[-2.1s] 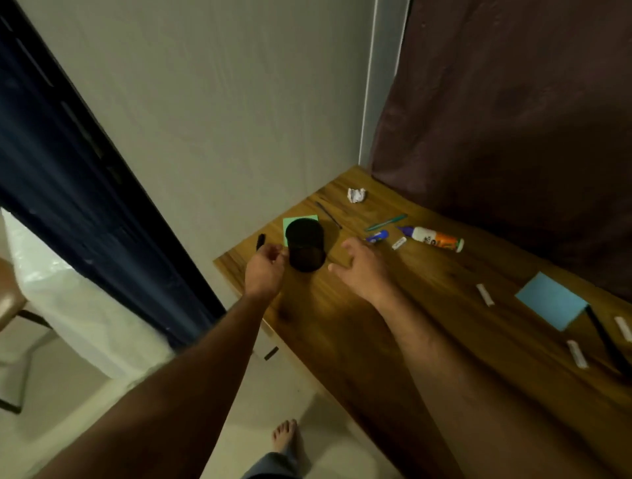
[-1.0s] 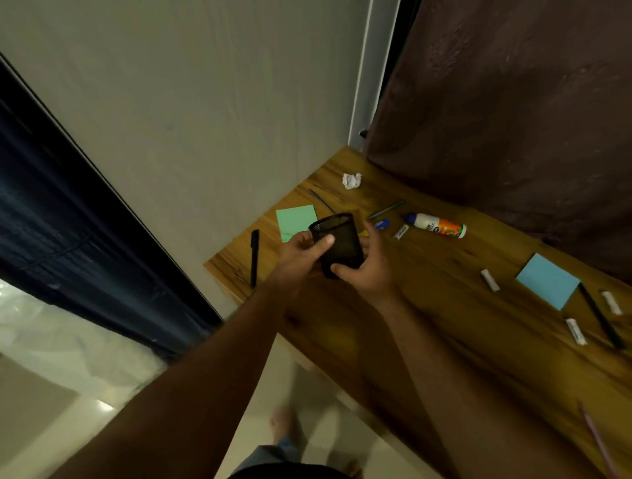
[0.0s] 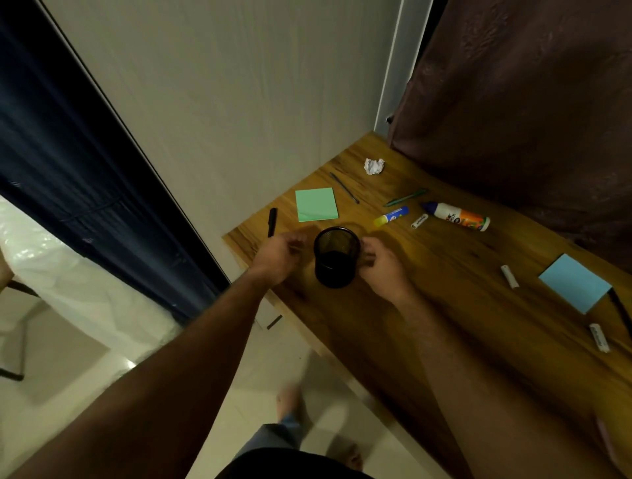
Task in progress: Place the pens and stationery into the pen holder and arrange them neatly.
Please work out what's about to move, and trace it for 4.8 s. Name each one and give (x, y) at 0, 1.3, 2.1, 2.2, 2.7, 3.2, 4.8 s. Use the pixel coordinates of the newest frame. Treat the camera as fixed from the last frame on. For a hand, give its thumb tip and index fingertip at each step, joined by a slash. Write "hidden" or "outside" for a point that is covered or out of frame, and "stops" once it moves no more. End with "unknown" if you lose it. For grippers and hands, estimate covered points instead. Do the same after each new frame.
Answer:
black mesh pen holder: (336, 257) (336, 257) (339, 244) (334, 241) (326, 242) (326, 238) (356, 224)
dark capped pen: (272, 225) (357, 208) (358, 247) (353, 245) (341, 238) (342, 233) (370, 222)
thin gray pen: (345, 188) (345, 188) (345, 188) (345, 188) (345, 188) (333, 171) (365, 210)
left hand: (302, 258)/(307, 243) (327, 200)/(337, 200) (345, 265)/(331, 220) (343, 261)/(325, 219) (342, 260)/(312, 225) (341, 259)/(309, 219) (366, 241)/(346, 202)
right hand: (360, 266)/(361, 238) (348, 194)/(355, 190) (360, 185)/(364, 191) (368, 185)/(368, 186) (356, 191)/(358, 189) (364, 173)/(362, 172) unknown

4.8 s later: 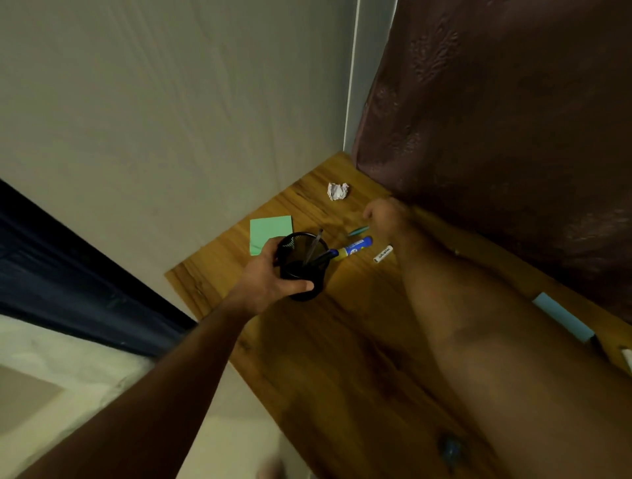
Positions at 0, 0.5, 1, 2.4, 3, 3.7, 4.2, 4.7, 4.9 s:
black mesh pen holder: (302, 265) (304, 269) (305, 287) (408, 418) outside outside outside outside outside
dark capped pen: (324, 258) (328, 262) (334, 281) (440, 409) (497, 478) outside outside outside outside
thin gray pen: (314, 247) (326, 254) hidden hidden hidden hidden hidden hidden hidden
teal pen: hidden (358, 205) (324, 252) (437, 401) (497, 472) outside outside outside outside
small blue clip: (451, 449) (451, 449) (451, 449) hidden hidden outside hidden hidden hidden
left hand: (310, 286)/(292, 239) (313, 292)/(294, 242) (320, 316)/(303, 254) (423, 452)/(398, 363) outside/(442, 428) outside/(539, 451) outside/(513, 433) outside/(512, 433) outside/(522, 434)

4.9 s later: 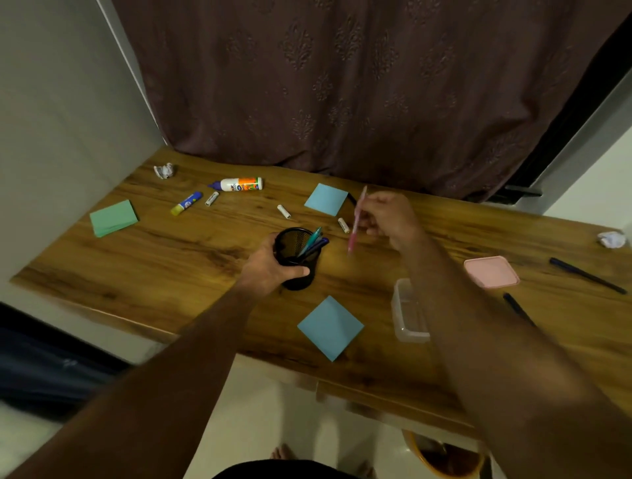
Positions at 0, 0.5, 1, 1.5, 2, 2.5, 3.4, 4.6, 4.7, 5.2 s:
black mesh pen holder: (296, 258) (324, 257) (341, 265) (347, 272) (328, 258) (317, 231) (365, 238) (405, 237) (403, 238) (412, 232)
dark capped pen: (314, 248) (344, 244) (362, 256) (354, 253) (347, 249) (336, 226) (386, 230) (427, 230) (425, 230) (435, 225)
teal pen: (310, 242) (338, 239) (356, 251) (361, 264) (343, 242) (331, 220) (381, 224) (425, 222) (422, 223) (433, 218)
pink pen: (357, 219) (368, 196) (342, 247) (340, 239) (339, 233) (329, 214) (379, 216) (418, 214) (416, 215) (427, 209)
dark capped pen: (353, 200) (353, 200) (353, 200) (353, 200) (353, 200) (353, 200) (390, 202) (414, 212) (412, 212) (424, 207)
light green pen: (454, 277) (454, 277) (454, 277) (454, 277) (454, 277) (454, 277) (454, 277) (454, 277) (453, 274) (473, 215)
left hand: (309, 272)/(285, 236) (340, 273)/(310, 235) (359, 282)/(329, 237) (364, 288)/(336, 245) (344, 272)/(314, 235) (328, 246)/(306, 215) (381, 253)/(352, 217) (425, 252)/(390, 213) (423, 253)/(388, 213) (432, 247)/(400, 206)
right hand: (360, 204)/(356, 206) (368, 177)/(358, 176) (354, 226)/(351, 236) (353, 243)/(349, 246) (391, 201)/(387, 202) (361, 219)/(377, 212) (397, 191)/(391, 190) (468, 280)/(469, 281) (459, 286)/(466, 284) (483, 232)/(480, 229)

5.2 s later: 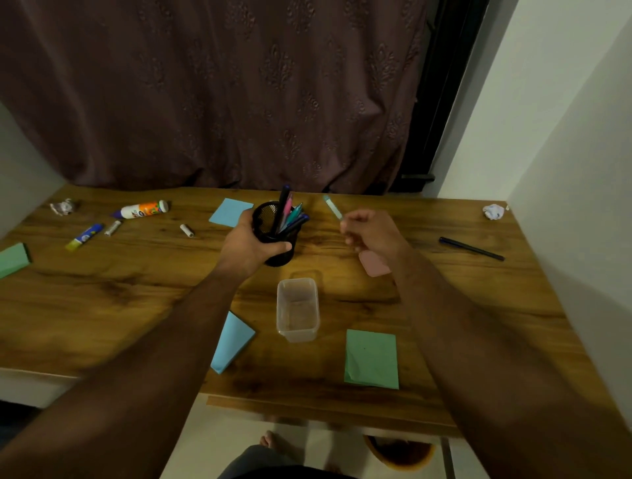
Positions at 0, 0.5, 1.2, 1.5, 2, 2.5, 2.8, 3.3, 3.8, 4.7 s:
black mesh pen holder: (275, 233) (294, 221) (315, 230) (344, 222) (400, 222) (396, 230) (394, 235) (394, 234) (379, 233) (372, 244)
pink pen: (287, 208) (317, 204) (351, 205) (365, 205) (420, 200) (417, 207) (415, 214) (407, 213) (398, 212) (390, 221)
dark capped pen: (281, 207) (312, 218) (346, 216) (360, 215) (414, 211) (410, 219) (409, 226) hidden hidden hidden
light green pen: (334, 208) (290, 191) hidden hidden hidden hidden hidden hidden hidden hidden
dark capped pen: (471, 249) (471, 249) (471, 249) (471, 249) (471, 249) (459, 248) (459, 206) (406, 200) (390, 207) (382, 217)
dark capped pen: (413, 301) (413, 301) (413, 301) (413, 301) (413, 301) (413, 301) (413, 301) (413, 301) (413, 301) (393, 288)
left hand: (291, 245)/(263, 210) (305, 237)/(287, 194) (329, 243)/(314, 206) (357, 236)/(336, 206) (420, 231)/(390, 203) (413, 239)/(383, 211) (411, 245)/(381, 214) (410, 245)/(381, 211) (398, 244)/(366, 213) (391, 256)/(357, 225)
right hand: (343, 223)/(342, 220) (301, 175)/(293, 177) (324, 210)/(323, 211) (367, 182)/(366, 183) (480, 241)/(486, 240) (459, 244)/(473, 256) (462, 206)/(463, 207) (405, 211)/(412, 203) (420, 223)/(425, 234) (413, 294)/(420, 275)

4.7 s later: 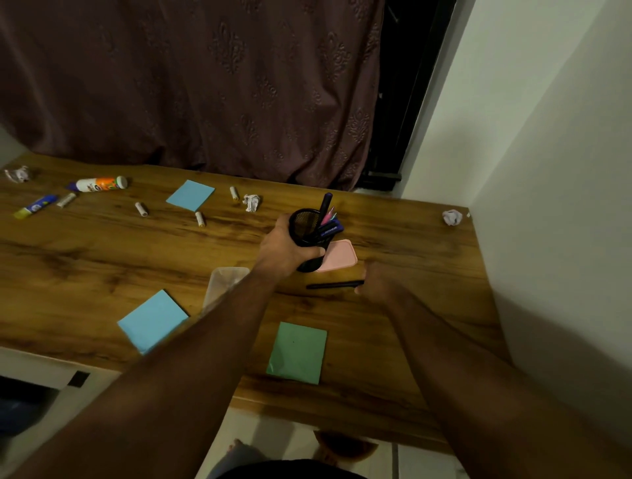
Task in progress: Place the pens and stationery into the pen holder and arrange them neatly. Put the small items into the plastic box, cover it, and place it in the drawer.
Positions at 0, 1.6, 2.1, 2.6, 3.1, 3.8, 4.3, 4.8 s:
black mesh pen holder: (309, 239) (311, 321) (459, 384) (491, 380) (485, 383) stops
pink pen: (327, 217) hidden (497, 380) (514, 382) (529, 384) hidden hidden hidden
dark capped pen: (322, 212) (330, 292) (498, 368) (521, 356) (525, 361) stops
dark capped pen: (338, 284) (336, 316) hidden hidden hidden hidden hidden hidden
left hand: (325, 252)/(298, 218) (322, 347)/(310, 293) (465, 422)/(466, 364) (491, 406)/(499, 365) (467, 410)/(446, 346) (255, 336)/(254, 311) (163, 279)/(162, 270) (147, 241)/(146, 236)

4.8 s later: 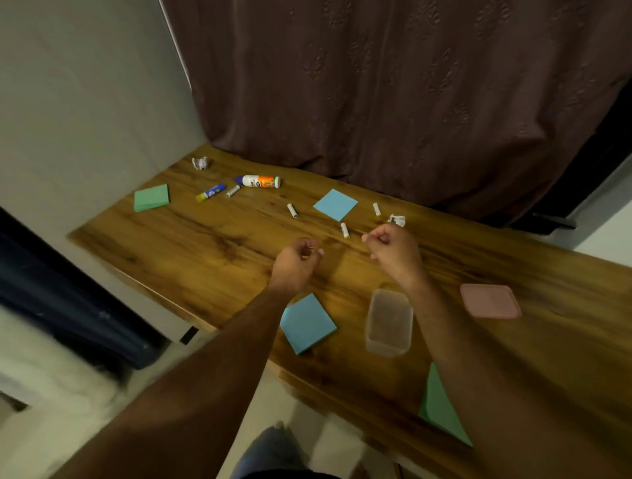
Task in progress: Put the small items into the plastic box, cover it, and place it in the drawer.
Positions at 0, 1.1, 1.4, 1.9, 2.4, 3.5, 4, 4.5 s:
clear plastic box: (389, 322) (395, 327) (389, 280) (378, 266) (378, 265) (356, 263) stops
pink plastic lid: (490, 300) (490, 300) (490, 300) (491, 292) (468, 300) (407, 295) stops
left hand: (322, 249)/(319, 243) (387, 275)/(389, 277) (384, 266)/(386, 260) (370, 250)/(376, 244) (370, 249)/(374, 238) (347, 235)/(351, 232) (318, 213)/(319, 211) (313, 210)/(317, 209)
right hand: (362, 234)/(366, 239) (403, 334)/(418, 338) (401, 289)/(406, 295) (453, 279)/(458, 293) (473, 312)/(475, 314) (410, 256)/(411, 260) (376, 207)/(388, 209) (370, 205)/(384, 204)

